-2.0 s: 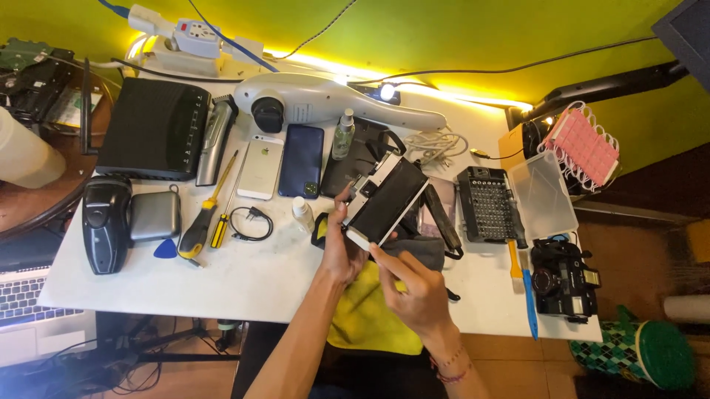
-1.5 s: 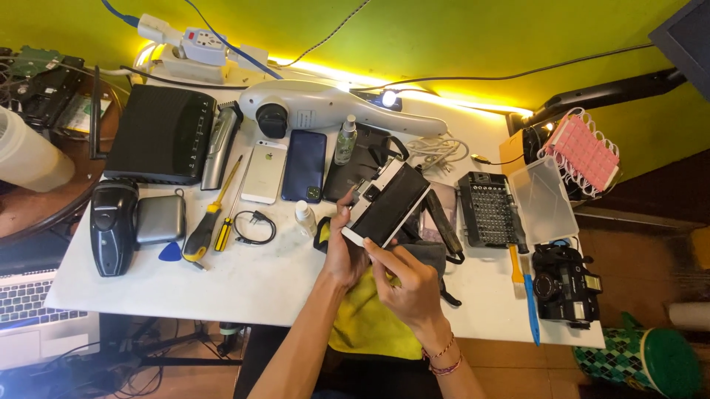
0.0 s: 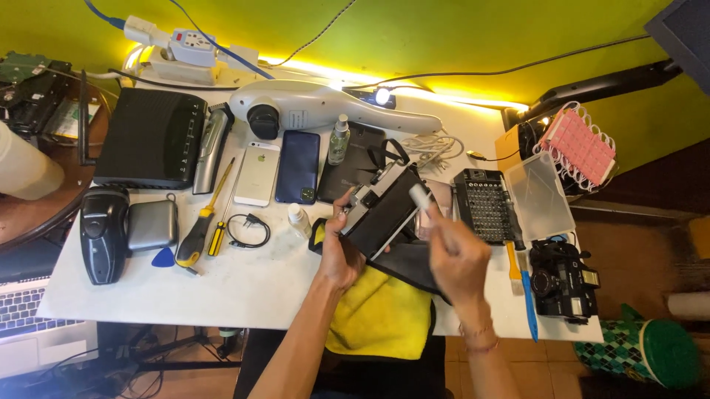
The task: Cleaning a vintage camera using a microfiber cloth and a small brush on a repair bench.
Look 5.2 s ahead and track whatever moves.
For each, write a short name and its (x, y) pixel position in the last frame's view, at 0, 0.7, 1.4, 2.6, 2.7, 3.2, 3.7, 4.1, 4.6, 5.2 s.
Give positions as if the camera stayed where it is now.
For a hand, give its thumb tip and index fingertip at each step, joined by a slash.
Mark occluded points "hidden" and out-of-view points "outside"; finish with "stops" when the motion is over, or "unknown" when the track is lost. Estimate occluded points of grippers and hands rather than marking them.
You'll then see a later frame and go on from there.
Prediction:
silver and black vintage camera: (380, 211) (383, 211) (389, 209) (395, 215) (395, 214) (396, 207) (393, 208) (384, 205) stops
white toothbrush: (428, 211) (444, 217) (401, 222) (415, 233) (416, 233) (428, 222) (428, 223) (417, 235) (405, 236) (406, 229)
left hand: (345, 212)/(351, 190) (346, 214)/(353, 190) (350, 213)/(358, 190) (411, 210)/(384, 191) (409, 208)/(382, 190) (383, 250)/(381, 178) (401, 231)/(382, 181) (402, 228)/(368, 184) (404, 227)/(365, 181) (402, 228)/(363, 181)
right hand: (427, 228)/(421, 220) (442, 232)/(436, 221) (389, 257)/(403, 217) (378, 246)/(411, 209) (383, 244)/(411, 213) (402, 231)/(418, 212) (391, 236)/(413, 210) (428, 255)/(424, 233) (420, 253)/(412, 230) (417, 249)/(410, 222)

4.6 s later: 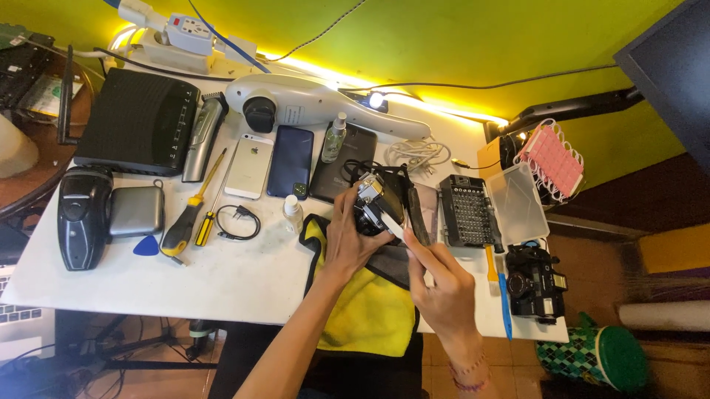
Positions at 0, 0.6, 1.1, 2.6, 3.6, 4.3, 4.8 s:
white toothbrush: (401, 234) (402, 228) (384, 211) (392, 240) (383, 227) (420, 212) (431, 224)
left hand: (396, 228)/(361, 181) (394, 229)/(358, 180) (393, 227)/(358, 181) (391, 232)/(354, 186) (394, 231)/(357, 182) (391, 231)/(358, 183) (382, 234)/(370, 183)
right hand: (414, 252)/(408, 228) (411, 248)/(406, 221) (395, 230)/(388, 206) (406, 259)/(404, 238) (398, 245)/(384, 229) (373, 230)/(414, 223) (382, 227)/(414, 242)

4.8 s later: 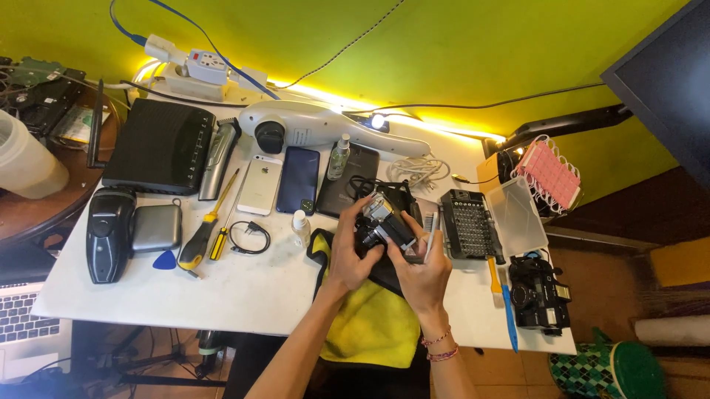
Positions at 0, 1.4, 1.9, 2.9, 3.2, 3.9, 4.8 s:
silver and black vintage camera: (386, 224) (389, 227) (389, 225) (388, 226) (391, 222) (391, 223) (418, 241)
white toothbrush: (429, 235) (399, 243) (395, 243) (405, 243) (372, 231) (417, 219) (473, 236)
left hand: (384, 246)/(372, 198) (370, 226)/(378, 202) (360, 237)/(378, 200) (362, 233)/(379, 202) (362, 233)/(379, 202) (365, 231)/(379, 203) (409, 184)/(414, 154)
right hand: (383, 238)/(414, 252) (406, 265)/(401, 248) (401, 262)/(396, 245) (417, 264)/(408, 246) (386, 252)/(376, 237) (387, 247)/(416, 221) (445, 241)/(439, 233)

